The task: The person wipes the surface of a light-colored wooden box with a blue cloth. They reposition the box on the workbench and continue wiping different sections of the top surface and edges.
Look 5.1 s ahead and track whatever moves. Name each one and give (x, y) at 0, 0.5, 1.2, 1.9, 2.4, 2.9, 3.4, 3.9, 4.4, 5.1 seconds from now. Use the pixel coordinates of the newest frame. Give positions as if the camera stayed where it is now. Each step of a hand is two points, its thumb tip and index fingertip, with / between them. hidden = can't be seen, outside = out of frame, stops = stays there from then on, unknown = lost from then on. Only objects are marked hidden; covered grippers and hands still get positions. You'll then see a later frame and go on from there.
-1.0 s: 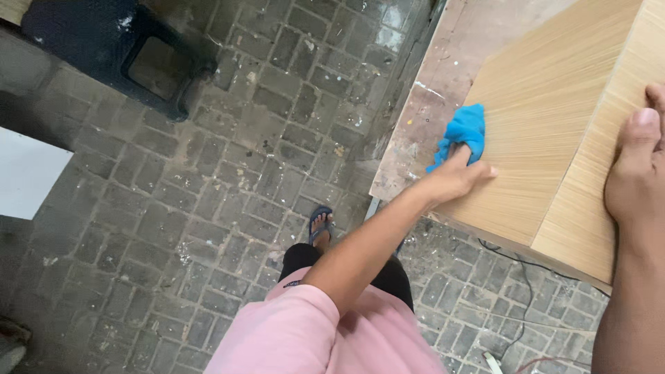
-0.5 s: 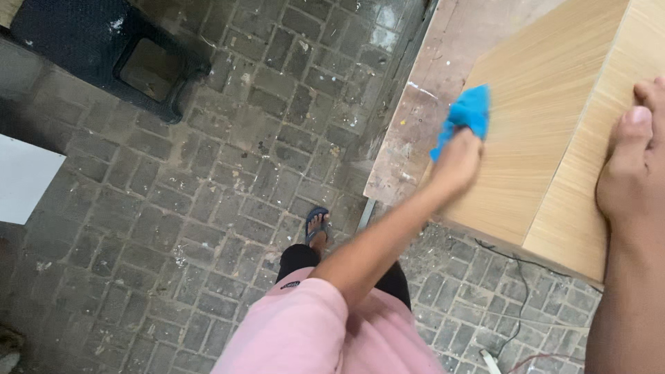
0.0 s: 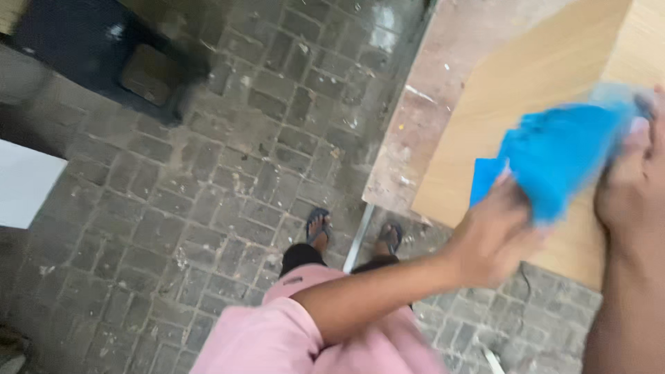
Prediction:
blue cloth: (556, 156) (461, 189) (651, 53) outside (612, 47) (410, 247) (469, 295) (455, 325) (474, 249) (448, 228)
left hand: (527, 225)/(526, 199) (450, 234)/(439, 217) (599, 114)/(624, 89) outside/(634, 6) (610, 114)/(598, 76) (406, 260)/(408, 248) (526, 290)/(535, 231) (526, 263)/(554, 236) (622, 253)/(656, 194) (623, 270)/outside
right hand: (642, 123)/(637, 100) (642, 121)/(642, 95) outside/(664, 93) outside/(654, 94) outside (602, 241)/(595, 220) (451, 302)/(467, 282) (466, 329)/(472, 319) (455, 240)/(450, 232) (431, 223)/(422, 226)

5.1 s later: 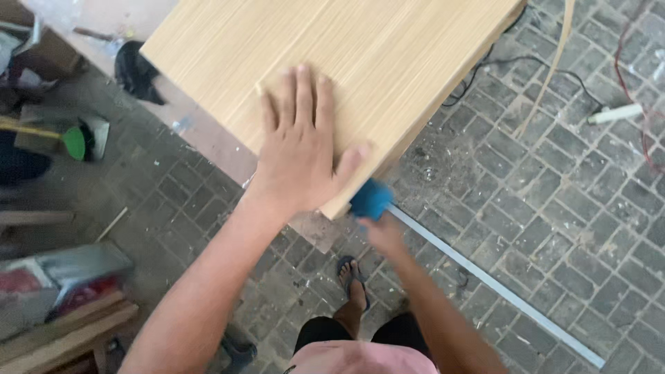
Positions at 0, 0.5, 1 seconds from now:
blue cloth: (371, 199) (427, 128) (480, 62)
left hand: (368, 151)/(322, 83) (376, 166)/(373, 87) (400, 90)/(361, 29)
right hand: (357, 220)/(366, 220) (358, 169)/(357, 153) (439, 97)/(449, 82)

